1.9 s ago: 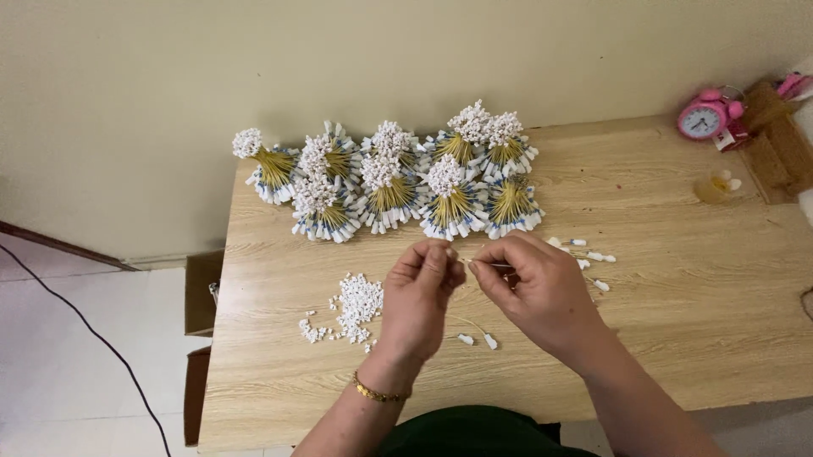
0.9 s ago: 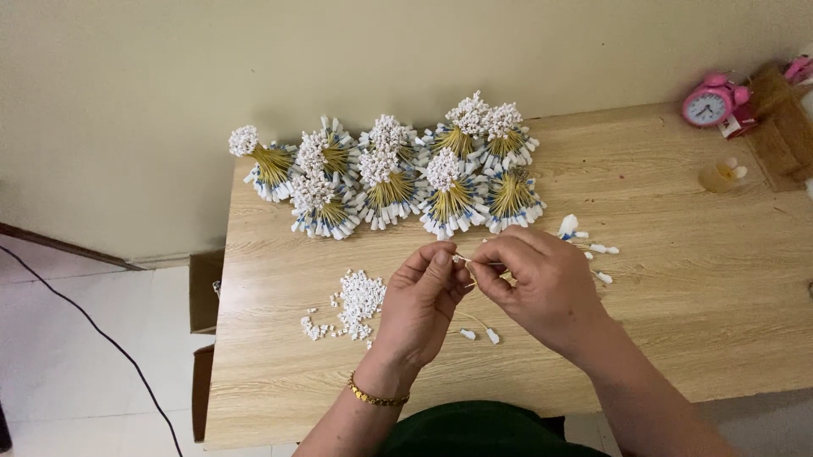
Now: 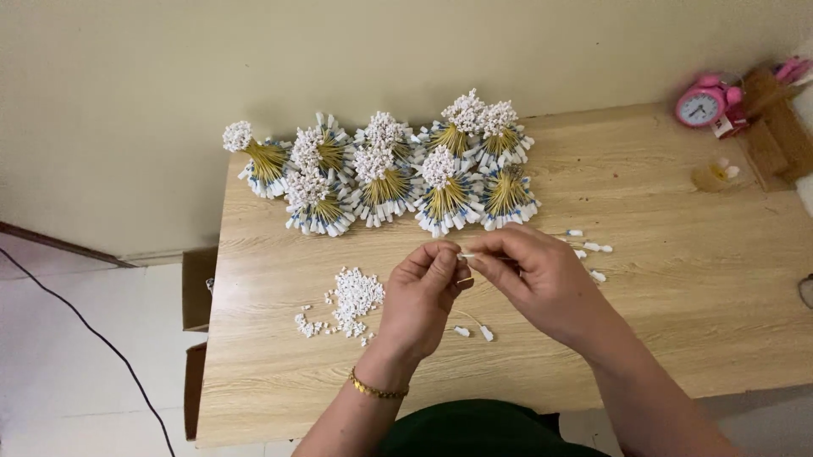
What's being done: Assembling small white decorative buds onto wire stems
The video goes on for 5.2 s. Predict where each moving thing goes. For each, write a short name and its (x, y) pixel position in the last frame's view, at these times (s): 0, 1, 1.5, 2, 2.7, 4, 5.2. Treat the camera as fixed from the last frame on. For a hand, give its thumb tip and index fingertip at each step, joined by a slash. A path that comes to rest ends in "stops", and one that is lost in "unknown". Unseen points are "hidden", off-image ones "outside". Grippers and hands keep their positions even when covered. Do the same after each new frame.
yellow wire stem with white-blue tip: (469, 316) (469, 316) (469, 316) (469, 316) (477, 313) (486, 285) (488, 296)
yellow wire stem with white-blue tip: (495, 255) (514, 244) (522, 239) (502, 252) (529, 248) hidden hidden
left hand: (451, 252)/(458, 250) (455, 252)/(463, 251) (458, 251)/(464, 248) (455, 248)/(461, 245) (472, 297)/(469, 290) (461, 292)/(464, 290) (399, 311)/(399, 303)
right hand: (479, 258)/(471, 259) (484, 255)/(487, 260) (480, 249)/(484, 254) (477, 250)/(478, 251) (512, 251)/(515, 248) (526, 284)/(519, 275) (483, 300)/(484, 296)

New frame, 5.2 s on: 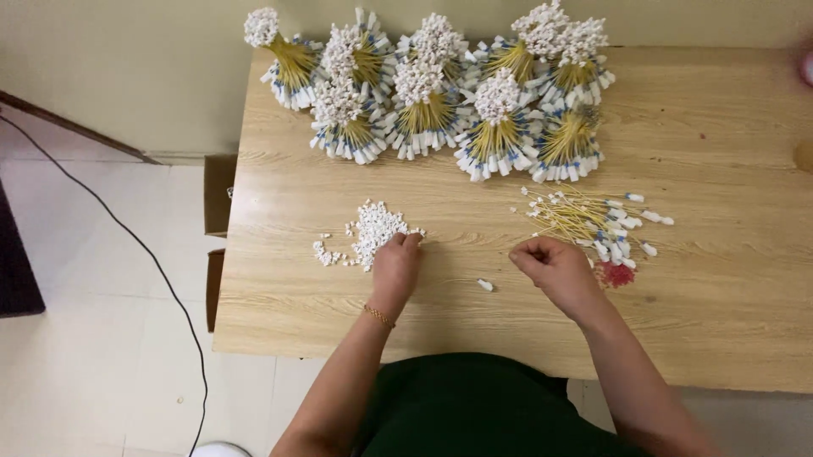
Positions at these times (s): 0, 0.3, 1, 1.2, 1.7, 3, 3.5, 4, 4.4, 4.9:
yellow wire stem with white-blue tip: (523, 255) (537, 250) (556, 259) (562, 261) (563, 255) (554, 255) (548, 257) (538, 235) (539, 248) (545, 238)
left hand: (418, 252)/(419, 243) (428, 248)/(423, 243) (500, 241)/(506, 231) (501, 241)/(507, 231) (506, 246)/(512, 236) (499, 245)/(503, 237) (502, 246)/(505, 238) (479, 219)/(487, 212) (488, 230)/(495, 221) (495, 233)/(503, 223)
right hand: (514, 257)/(516, 252) (528, 253)/(528, 245) (541, 257)/(539, 254) (543, 255)/(541, 254) (541, 249)/(542, 252) (532, 249)/(538, 257) (525, 250)/(530, 258) (540, 250)/(527, 240) (517, 248)/(516, 242) (532, 241)/(534, 242)

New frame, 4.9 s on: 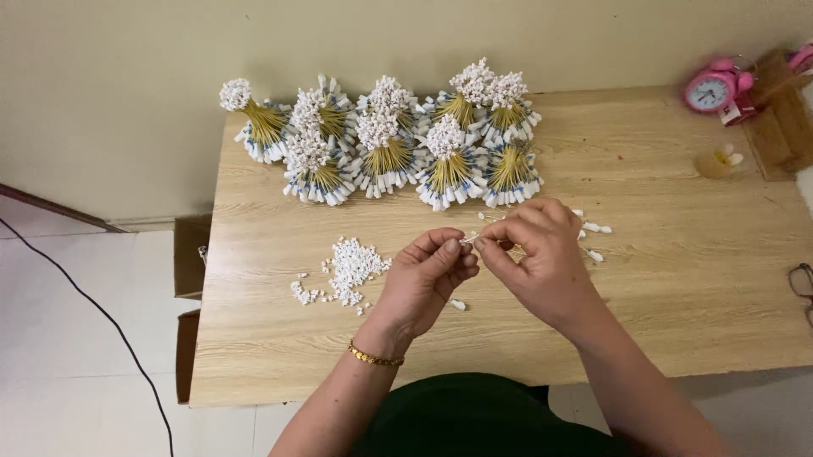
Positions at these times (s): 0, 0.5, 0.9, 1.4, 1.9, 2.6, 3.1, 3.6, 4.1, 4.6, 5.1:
yellow wire stem with white-blue tip: (452, 302) (452, 302) (452, 302) (452, 302) (456, 269) (471, 282) (497, 246) (466, 276) (463, 273) (475, 271) (487, 240)
yellow wire stem with white-blue tip: (490, 236) (496, 241) (497, 244) (531, 230) hidden hidden hidden hidden hidden hidden hidden
left hand: (454, 243)/(460, 235) (459, 246)/(463, 240) (466, 245)/(469, 240) (454, 286)/(448, 267) (458, 281)/(455, 273) (466, 251)/(487, 270) (440, 266)/(440, 269) (463, 290)/(458, 292) (443, 305)/(435, 300) (399, 264)/(391, 261) (427, 243)/(428, 235)
right hand: (482, 242)/(484, 243) (484, 242)/(490, 247) (480, 239)/(486, 251) (512, 234)/(514, 232) (528, 227)/(532, 225) (497, 256)/(481, 242) (546, 242)/(532, 225) (467, 280)/(465, 287) (463, 280)/(461, 282) (471, 282)/(470, 281) (474, 257)/(474, 248)

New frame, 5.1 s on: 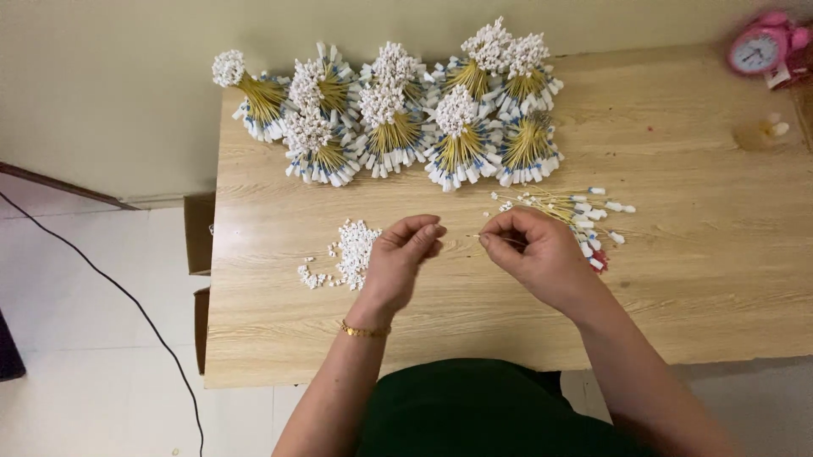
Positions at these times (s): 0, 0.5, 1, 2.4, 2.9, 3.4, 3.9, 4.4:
yellow wire stem with white-blue tip: (498, 237) (515, 251) (519, 251) (509, 239) (510, 241) (508, 239) (508, 242) (515, 240)
left hand: (434, 229)/(435, 219) (464, 243)/(477, 236) (467, 243)/(481, 237) (451, 230)/(455, 219) (458, 234)/(462, 222) stops
right hand: (485, 246)/(485, 236) (495, 251)/(498, 255) (499, 248)/(506, 254) (489, 246)/(486, 238) (488, 238)/(495, 243) (489, 235)/(495, 240) (490, 235)/(495, 241) (497, 234)/(504, 239)

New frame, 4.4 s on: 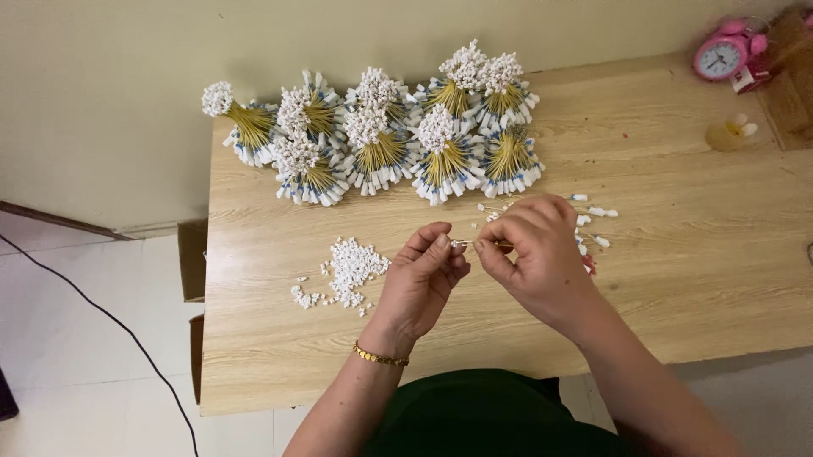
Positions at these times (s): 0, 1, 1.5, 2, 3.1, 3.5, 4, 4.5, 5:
yellow wire stem with white-blue tip: (495, 245) (487, 250) (462, 273) (461, 293) (453, 295) (455, 294) (464, 304) (464, 297) (470, 288)
loose bunch of yellow wire stems: (559, 217) (559, 217) (559, 217) (559, 217) (534, 214) (517, 205) stops
left hand: (443, 237)/(447, 228) (454, 244)/(454, 234) (436, 269)/(443, 265) (434, 281)/(439, 280) (417, 286)/(421, 288) (419, 293)/(421, 294) (431, 291)/(433, 292) (440, 278)/(442, 280) (445, 277)/(440, 268)
right hand: (478, 240)/(484, 245) (469, 246)/(476, 248) (453, 270)/(461, 269) (462, 280)/(466, 277) (522, 217)/(518, 201) (531, 228)/(529, 202) (537, 282)/(543, 275) (483, 275)/(490, 267) (458, 285)/(457, 274)

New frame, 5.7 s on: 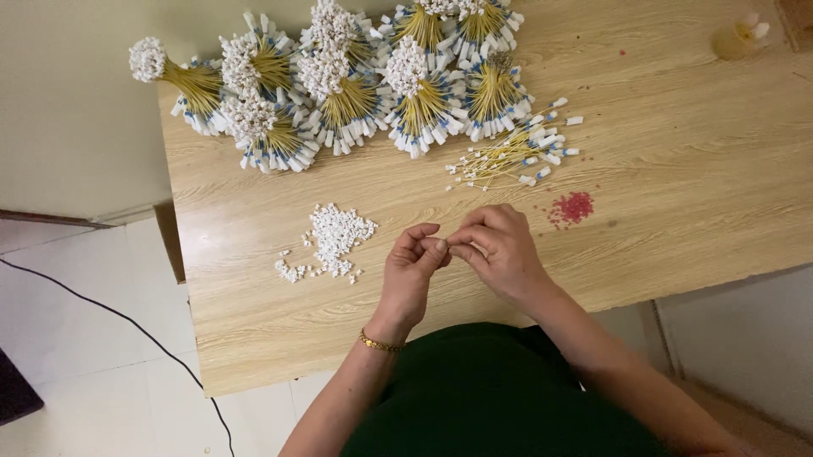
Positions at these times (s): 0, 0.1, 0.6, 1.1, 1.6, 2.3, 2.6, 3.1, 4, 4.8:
yellow wire stem with white-blue tip: (470, 250) (472, 251) (469, 254) (469, 257) (453, 261) (464, 286) stops
yellow wire stem with white-blue tip: hidden hidden hidden hidden hidden (460, 228) (458, 253) stops
left hand: (444, 242)/(437, 227) (444, 244)/(437, 228) (440, 246)/(433, 226) (443, 253)/(437, 232) (438, 266)/(434, 251) (439, 220)/(440, 213) (420, 245)/(422, 244) (431, 252)/(429, 251) (437, 233)/(440, 241) (438, 243)/(436, 233)
right hand: (447, 245)/(451, 241) (447, 248)/(451, 243) (449, 248)/(446, 242) (454, 260)/(451, 252) (450, 258)/(449, 255) (475, 228)/(479, 221) (537, 244)/(540, 233) (536, 234)/(542, 235) (468, 245)/(465, 240) (457, 252)/(455, 251)

